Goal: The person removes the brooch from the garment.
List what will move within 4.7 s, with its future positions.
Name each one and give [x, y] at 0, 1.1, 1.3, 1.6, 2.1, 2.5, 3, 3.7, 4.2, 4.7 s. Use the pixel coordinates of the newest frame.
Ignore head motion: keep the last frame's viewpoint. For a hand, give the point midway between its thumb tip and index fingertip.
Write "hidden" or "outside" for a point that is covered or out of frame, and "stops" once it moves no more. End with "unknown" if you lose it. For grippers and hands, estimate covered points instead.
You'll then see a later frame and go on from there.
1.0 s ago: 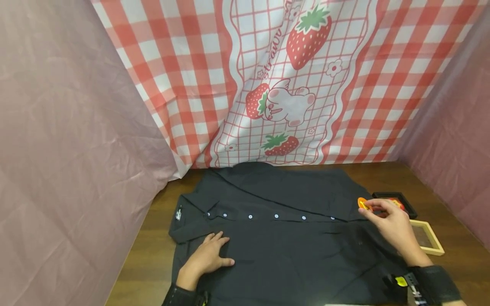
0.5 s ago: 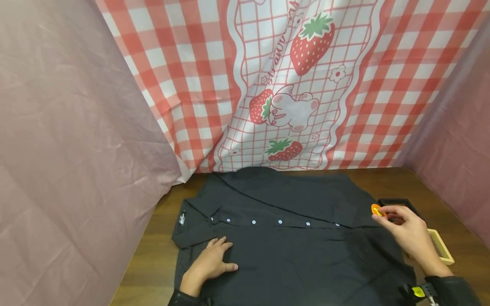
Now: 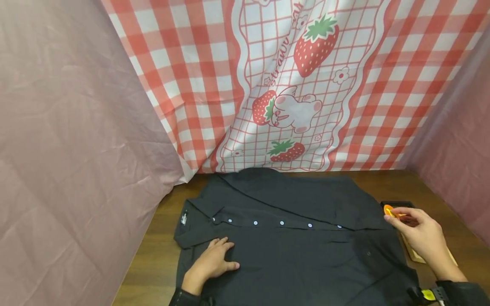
round orange brooch: [389, 211] [402, 218] [405, 221] [412, 223] [418, 226] [421, 232] [420, 238] [417, 245] stops
right hand: [390, 214] [406, 221] [409, 221] [414, 223] [422, 228] [425, 233] [424, 239] [420, 246] [422, 247] [425, 247]

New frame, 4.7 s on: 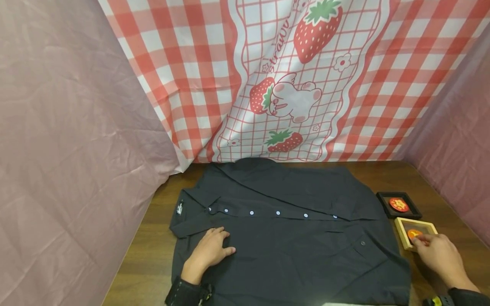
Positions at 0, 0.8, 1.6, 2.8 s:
round orange brooch: [414, 235] [415, 234] [416, 236] [427, 239]
right hand: [419, 238] [420, 232] [408, 228] [391, 205]

